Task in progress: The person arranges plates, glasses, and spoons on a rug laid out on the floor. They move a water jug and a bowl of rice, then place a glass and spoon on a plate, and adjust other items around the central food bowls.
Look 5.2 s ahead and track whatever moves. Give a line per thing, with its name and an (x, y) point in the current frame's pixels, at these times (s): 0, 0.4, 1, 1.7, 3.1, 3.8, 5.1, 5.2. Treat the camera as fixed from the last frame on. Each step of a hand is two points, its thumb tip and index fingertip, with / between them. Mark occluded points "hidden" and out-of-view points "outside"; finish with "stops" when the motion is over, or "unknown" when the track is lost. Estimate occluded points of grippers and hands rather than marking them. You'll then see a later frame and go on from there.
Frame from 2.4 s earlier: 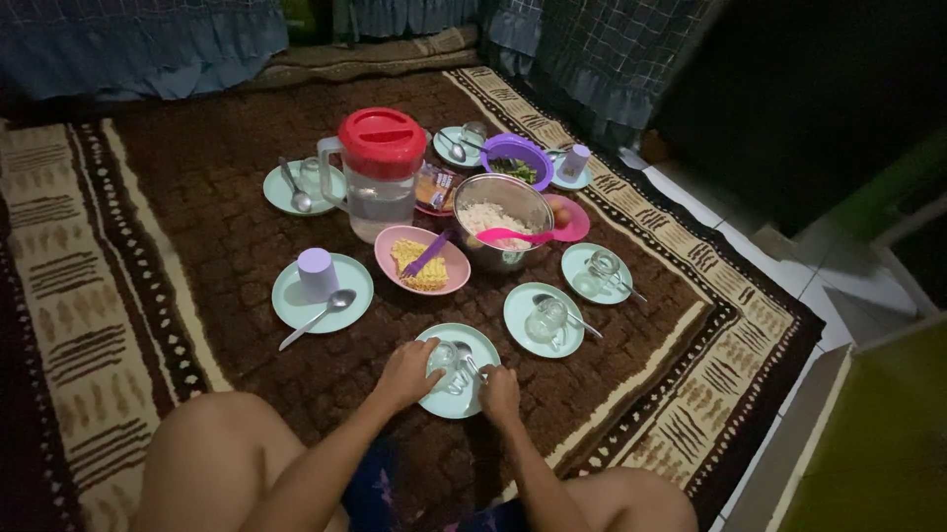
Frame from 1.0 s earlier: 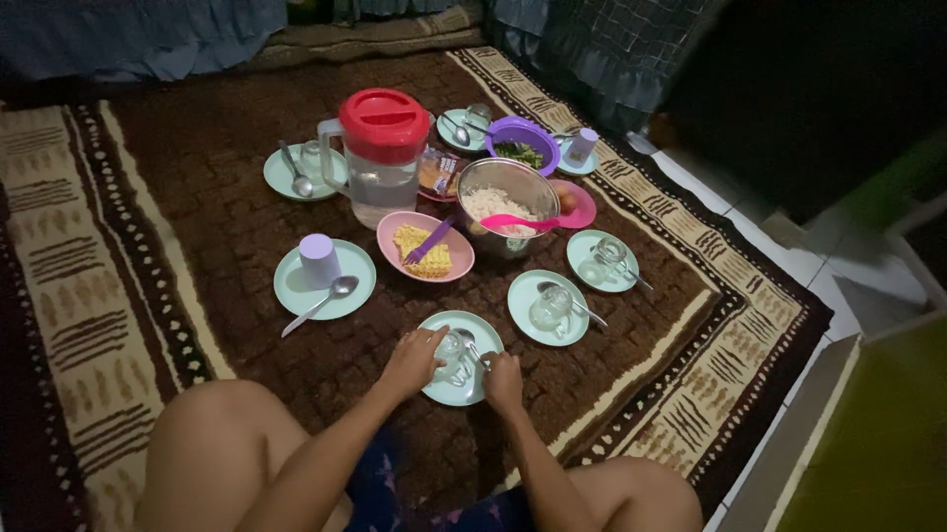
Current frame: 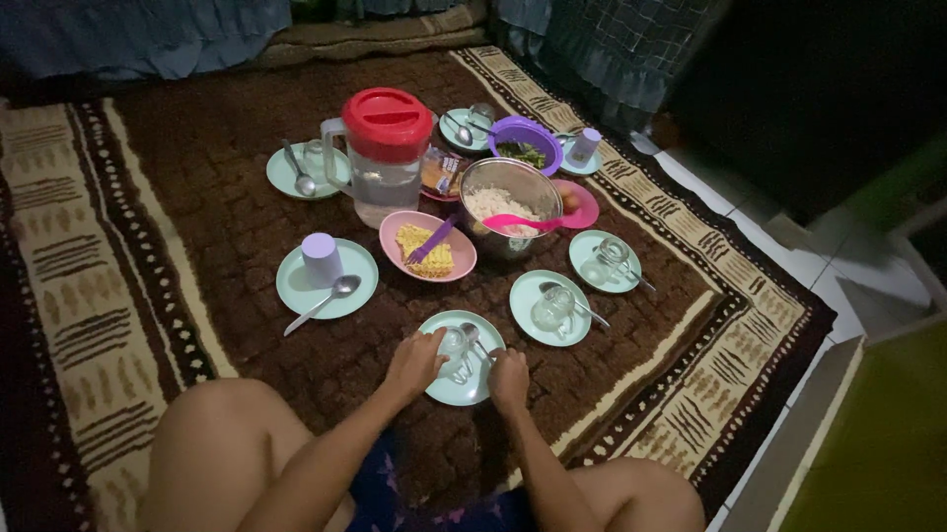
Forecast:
metal spoon: (481, 346) (483, 347) (486, 348) (486, 349) (486, 347) (500, 362) stops
left hand: (447, 357)/(444, 330) (442, 357)/(453, 336) (446, 361)/(457, 341) (444, 352)/(453, 343) (441, 353)/(452, 345) (407, 328)/(401, 284) (420, 320)/(398, 284) (421, 322)/(398, 288)
right hand: (497, 363)/(491, 355) (499, 366)/(493, 358) (498, 367)/(494, 358) (497, 365)/(495, 356) (499, 362)/(494, 353) (427, 306)/(438, 280) (419, 322)/(432, 283) (419, 323)/(434, 283)

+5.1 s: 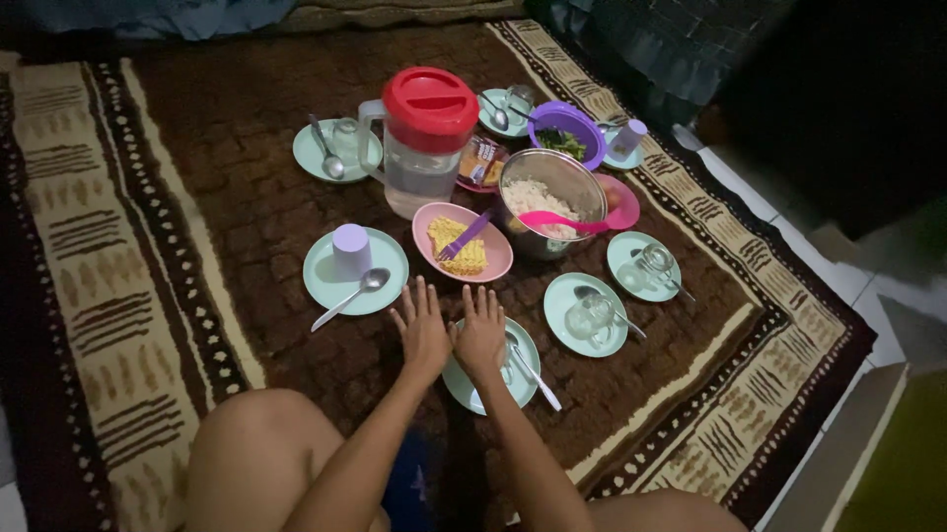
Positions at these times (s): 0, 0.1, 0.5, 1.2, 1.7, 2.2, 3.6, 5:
right hand: (450, 326)/(466, 286) (450, 326)/(469, 286) (451, 325)/(469, 289) (452, 325)/(474, 287) (452, 324)/(466, 296) (453, 324)/(466, 299) (450, 322)/(471, 288) (451, 323)/(466, 317)

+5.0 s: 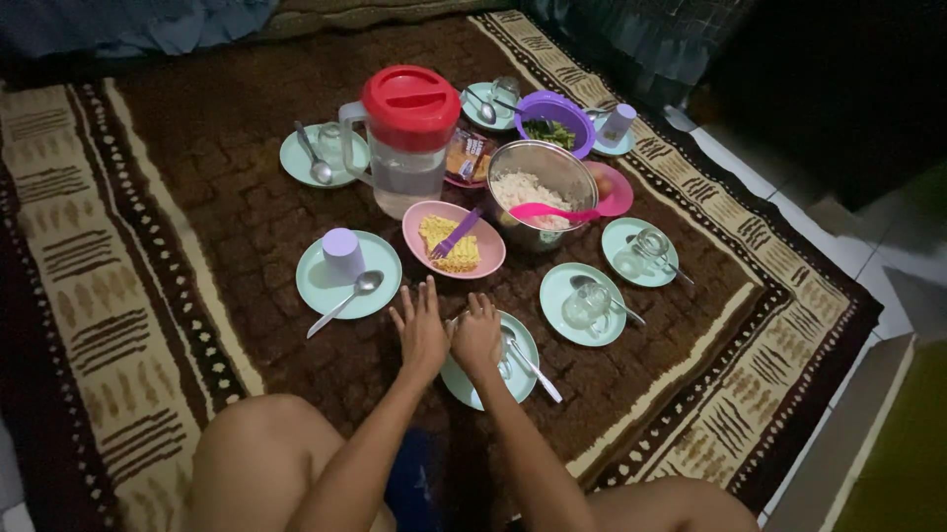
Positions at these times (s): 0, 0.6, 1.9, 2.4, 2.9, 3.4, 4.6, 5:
metal spoon: (346, 300) (346, 300) (346, 300) (346, 300) (346, 300) hidden hidden (369, 293)
left hand: (447, 321)/(427, 278) (444, 320)/(439, 311) (442, 329)/(439, 285) (351, 287)/(336, 247) (340, 284)/(316, 245) (360, 287)/(342, 248) (357, 276)/(345, 244) (342, 275)/(342, 246)
right hand: (446, 322)/(461, 315) (446, 323)/(457, 316) (444, 329)/(463, 289) (413, 293)/(439, 257) (385, 302)/(405, 253) (357, 296)/(361, 248) (365, 279)/(351, 241) (358, 321)/(363, 308)

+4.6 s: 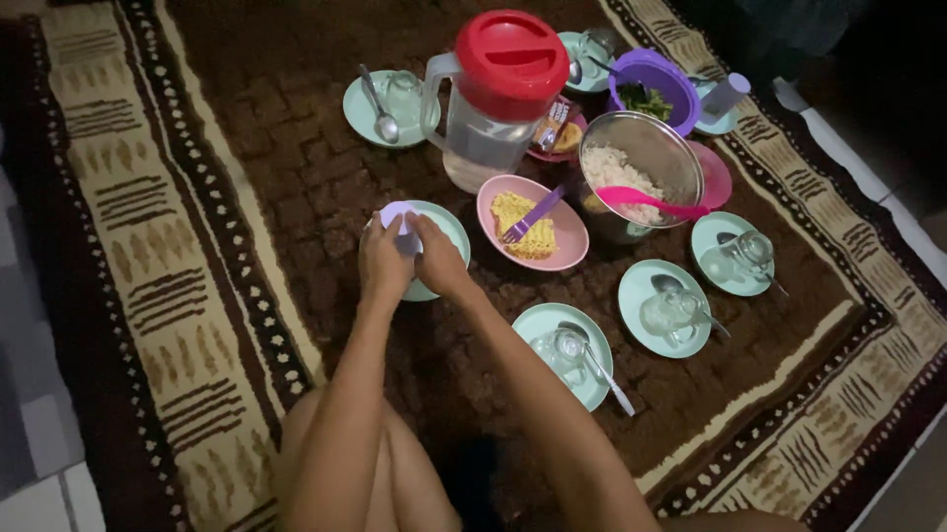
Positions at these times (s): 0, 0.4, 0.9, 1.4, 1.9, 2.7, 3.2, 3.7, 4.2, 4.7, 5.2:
metal spoon: hidden (421, 273) (420, 271) (398, 277) stops
left hand: (409, 253)/(400, 216) (394, 250)/(396, 218) (396, 256)/(393, 222) (411, 253)/(402, 217) (484, 325)/(502, 268) (500, 353)/(517, 303) (502, 352)/(518, 303) (504, 350)/(520, 297) (508, 352)/(521, 301) (504, 349)/(522, 302) (502, 351)/(517, 308)
right hand: (418, 258)/(406, 213) (406, 300)/(411, 287) (398, 304)/(399, 297) (433, 296)/(440, 261) (542, 325)/(582, 288) (555, 326)/(572, 299) (553, 327)/(574, 297) (555, 325)/(562, 304) (568, 340)/(598, 305) (600, 372)/(627, 346) (598, 376)/(633, 345)

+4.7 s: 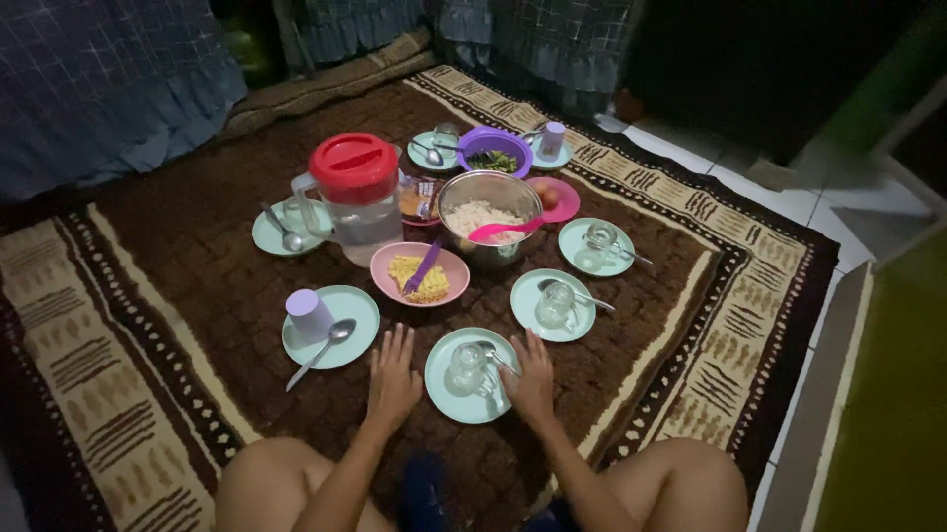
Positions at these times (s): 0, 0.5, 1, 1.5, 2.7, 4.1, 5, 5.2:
right hand: (499, 365)/(512, 336) (495, 367)/(516, 334) (499, 369)/(527, 332) (495, 370)/(519, 336) (497, 368)/(524, 333) (492, 373)/(498, 357) stops

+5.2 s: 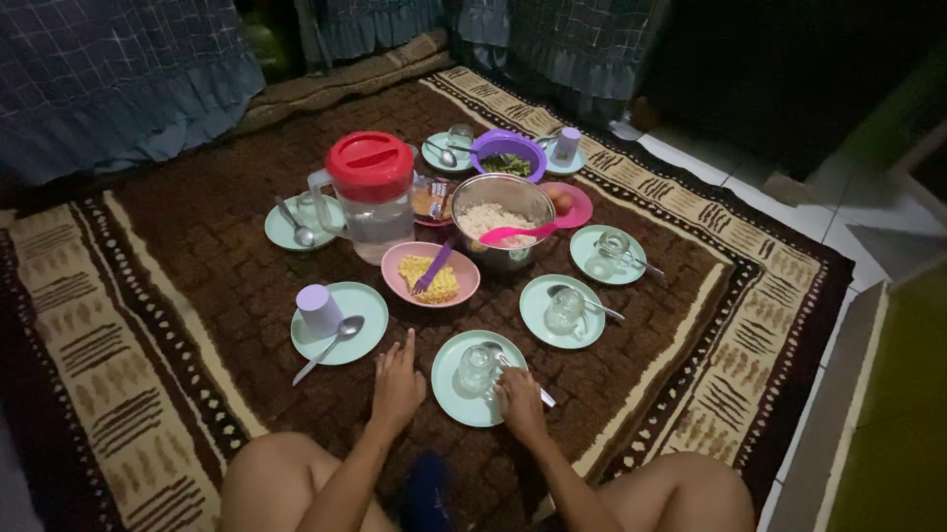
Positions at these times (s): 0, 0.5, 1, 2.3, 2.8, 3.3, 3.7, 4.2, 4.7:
left hand: (415, 376)/(410, 330) (416, 371)/(412, 328) (415, 372)/(411, 328) (421, 368)/(417, 328) (435, 357)/(422, 312) (435, 369)/(437, 341) (442, 348)/(440, 339) (396, 357)/(400, 318) (339, 345)/(384, 306)
right hand: (498, 387)/(497, 368) (490, 382)/(499, 386) (491, 384)/(498, 380) (485, 360)/(491, 343) (448, 339)/(436, 310) (437, 359)/(422, 332) (383, 344)/(396, 301) (358, 365)/(376, 322) (370, 363)/(384, 317)

